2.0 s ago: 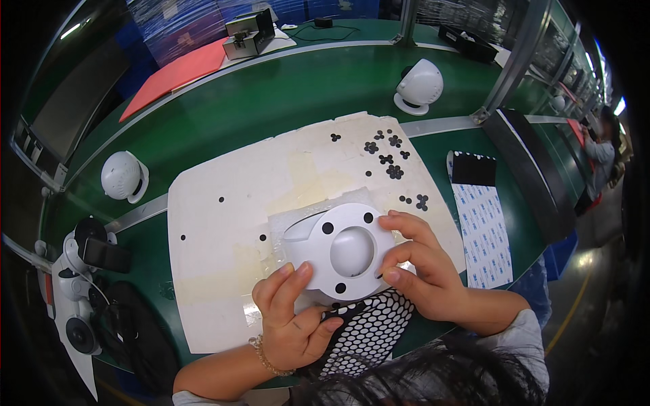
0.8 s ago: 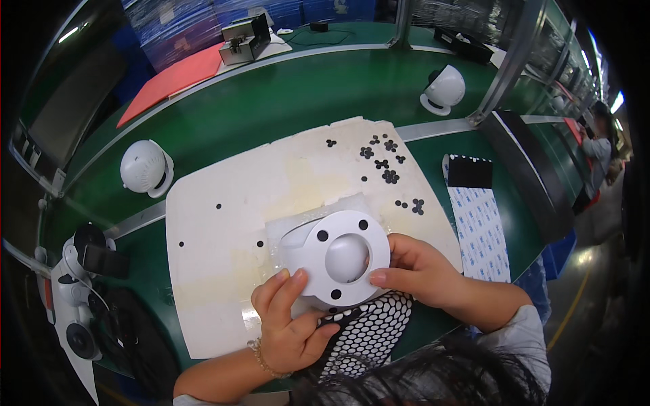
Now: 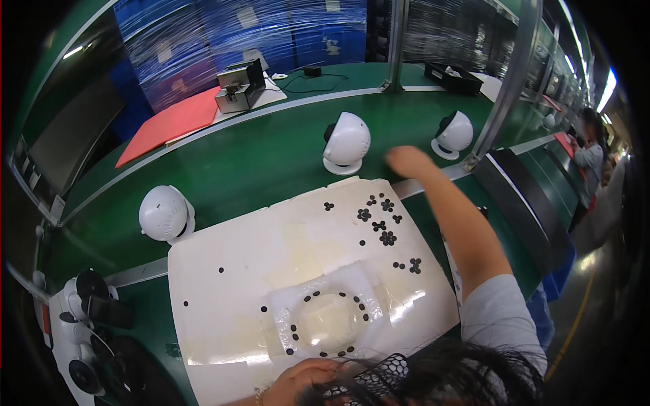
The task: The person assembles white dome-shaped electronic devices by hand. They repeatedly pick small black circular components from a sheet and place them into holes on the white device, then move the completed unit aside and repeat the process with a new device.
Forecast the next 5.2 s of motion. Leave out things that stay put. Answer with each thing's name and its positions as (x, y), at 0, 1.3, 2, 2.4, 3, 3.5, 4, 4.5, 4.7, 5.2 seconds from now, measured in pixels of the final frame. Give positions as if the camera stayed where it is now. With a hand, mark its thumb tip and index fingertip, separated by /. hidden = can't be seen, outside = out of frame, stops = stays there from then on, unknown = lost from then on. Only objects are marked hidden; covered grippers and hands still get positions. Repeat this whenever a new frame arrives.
white dome-shaped device with ring base: (453, 134) (329, 311) (328, 307) (328, 307) (328, 307) (328, 307) (315, 324) (311, 330) stops
black honeycomb sheet of adhesive pads: (374, 378) (362, 390) outside outside outside outside (327, 397) stops
left hand: (334, 393)/(336, 365) (332, 386)/(325, 375) (320, 391)/(313, 381) (323, 397)/(313, 389) (311, 399)/(304, 390) (301, 402)/(298, 394) (302, 393)/(291, 384) (304, 391)/(292, 381) (296, 393)/(289, 384) (302, 389)/(294, 381)
right hand: (389, 161)/(392, 161) (366, 367)/(361, 340) (344, 391)/(326, 384) (334, 396)/(315, 392) (328, 405)/(311, 405) outside (333, 322)/(330, 262) (329, 331)/(307, 314) (322, 331)/(301, 318) (293, 335)/(271, 300)

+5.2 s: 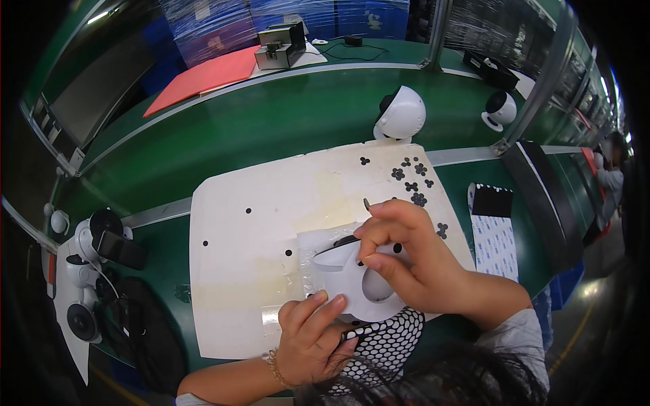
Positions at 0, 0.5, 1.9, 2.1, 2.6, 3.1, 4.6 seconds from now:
white dome-shaped device with ring base: (359, 276) (361, 274) (369, 273) (366, 273) (371, 275) stops
white dome-shaped device with ring base: (400, 114) (400, 114) (400, 114) (400, 114) (474, 115) (464, 130) (463, 159)
black honeycomb sheet of adhesive pads: (382, 343) (380, 345) (377, 356) (379, 356) (389, 342) (390, 341) (380, 346)
left hand: (354, 337)/(349, 327) (352, 338)/(345, 327) (365, 338)/(346, 332) (364, 338)/(343, 331) (354, 340)/(345, 321) (362, 376)/(365, 335) (358, 343)/(358, 327)
right hand: (374, 259)/(369, 209) (392, 282)/(388, 268) (384, 344)/(384, 341) (400, 327)/(402, 316) (463, 140)/(486, 118) (475, 125)/(486, 118) (411, 294)/(409, 289)

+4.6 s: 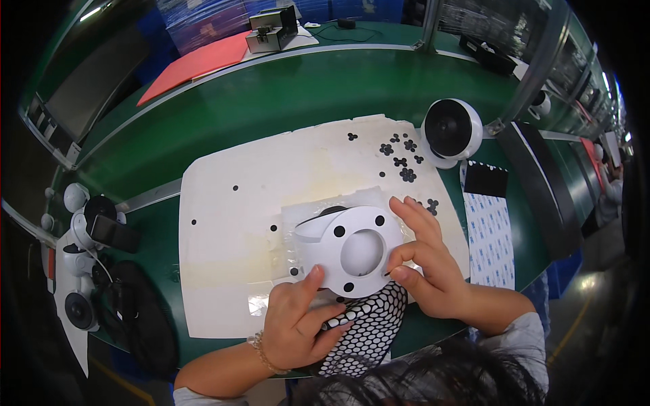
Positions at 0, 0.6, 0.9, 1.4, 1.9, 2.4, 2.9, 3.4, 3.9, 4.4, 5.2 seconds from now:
white dome-shaped device with ring base: (348, 250) (350, 248) (349, 249) (345, 161) (499, 77) stops
white dome-shaped device with ring base: (451, 132) (451, 132) (451, 132) (451, 132) (451, 132) (446, 111) (339, 241) stops
black honeycomb sheet of adhesive pads: (364, 327) (363, 328) (363, 327) (358, 326) (359, 325) (364, 325) (359, 336) (345, 352) (343, 354) (353, 340) (332, 348)
left hand: (341, 323)/(339, 306) (341, 320)/(335, 305) (341, 317)/(334, 304) (341, 319)/(331, 301) (343, 317)/(340, 290) (337, 317)/(337, 292) (335, 326)/(335, 303) (328, 324)/(327, 310) (329, 327)/(328, 318) (329, 329)/(326, 316) (324, 321)/(312, 319)
right hand: (394, 271)/(391, 266) (397, 279)/(392, 273) (400, 280)/(397, 254) (389, 166)/(377, 153) (367, 140)/(363, 130) (439, 152)/(445, 138) (359, 201)/(350, 182) (345, 327)/(332, 312) (343, 331)/(339, 315) (362, 299)/(358, 293) (358, 337)/(337, 338)

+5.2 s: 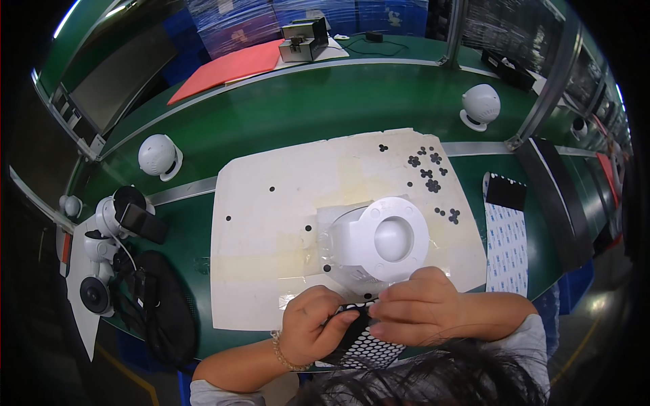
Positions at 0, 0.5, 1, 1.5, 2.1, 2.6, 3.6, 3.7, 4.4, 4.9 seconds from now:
black honeycomb sheet of adhesive pads: (363, 338) (367, 344) (388, 322) (390, 321) (389, 323) (390, 324) (389, 326) (389, 325) (382, 329) (381, 329)
left hand: (355, 314)/(344, 311) (363, 320)/(352, 312) (362, 313)/(350, 300) (365, 320)/(348, 308) (362, 322)/(342, 311) (367, 319)/(352, 308) (368, 319)/(355, 306) (369, 319)/(356, 304) (362, 311)/(354, 301) (360, 307)/(352, 300)
right hand: (387, 327)/(371, 325) (370, 318)/(364, 307) (424, 216)/(435, 155) (421, 228)/(432, 163) (423, 241)/(416, 217) (390, 239)/(387, 190) (391, 244)/(376, 222) (399, 252)/(381, 233) (393, 284)/(392, 279) (392, 288)/(389, 277)

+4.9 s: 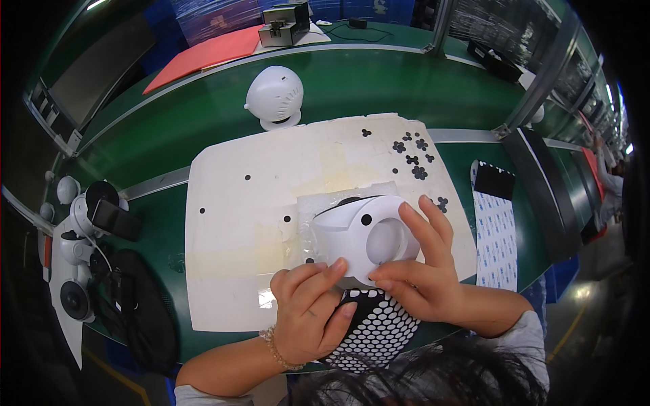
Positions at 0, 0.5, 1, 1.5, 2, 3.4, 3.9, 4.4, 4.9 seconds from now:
white dome-shaped device with ring base: (366, 239) (364, 237) (365, 236) (363, 237) (364, 238) (469, 84) (526, 102) stops
white dome-shaped device with ring base: (274, 97) (274, 97) (274, 97) (274, 97) (274, 97) (274, 97) (423, 72) (381, 213) (367, 230)
black honeycomb sheet of adhesive pads: (372, 327) (369, 327) (372, 331) (379, 327) (379, 324) (384, 317) (380, 316) (379, 321) (369, 340)
left hand: (348, 304)/(339, 297) (348, 302)/(337, 296) (353, 309)/(338, 306) (357, 308)/(334, 306) (354, 307)/(334, 306) (353, 307)/(344, 295) (361, 322)/(359, 283) (361, 315)/(351, 289) (348, 313)/(345, 300)
right hand: (382, 284)/(378, 271) (384, 315)/(374, 275) (385, 314)/(392, 282) (407, 286)/(410, 277) (408, 266)/(409, 259) (456, 126)/(453, 119) (396, 107)/(404, 96) (411, 186)/(401, 180) (378, 318)/(377, 303)

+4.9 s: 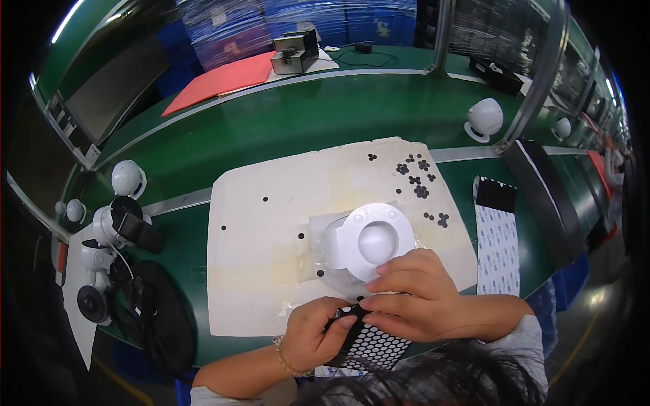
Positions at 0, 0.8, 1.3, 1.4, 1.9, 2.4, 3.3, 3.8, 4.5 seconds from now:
black honeycomb sheet of adhesive pads: (370, 339) (361, 331) (369, 330) (369, 332) (366, 332) (362, 332) (379, 321) stops
left hand: (351, 317)/(349, 306) (349, 318)/(337, 313) (353, 323)/(350, 308) (353, 323)/(350, 308) (347, 323)/(350, 310) (349, 319)/(341, 309) (356, 313)/(347, 303) (357, 323)/(347, 313) (357, 318)/(351, 309)
right hand: (377, 319)/(374, 303) (371, 328)/(363, 297) (375, 319)/(361, 282) (373, 316)/(357, 290) (381, 328)/(364, 324) (375, 331)/(367, 326) (415, 229)/(425, 169) (408, 229)/(408, 176) (374, 236)/(360, 195)

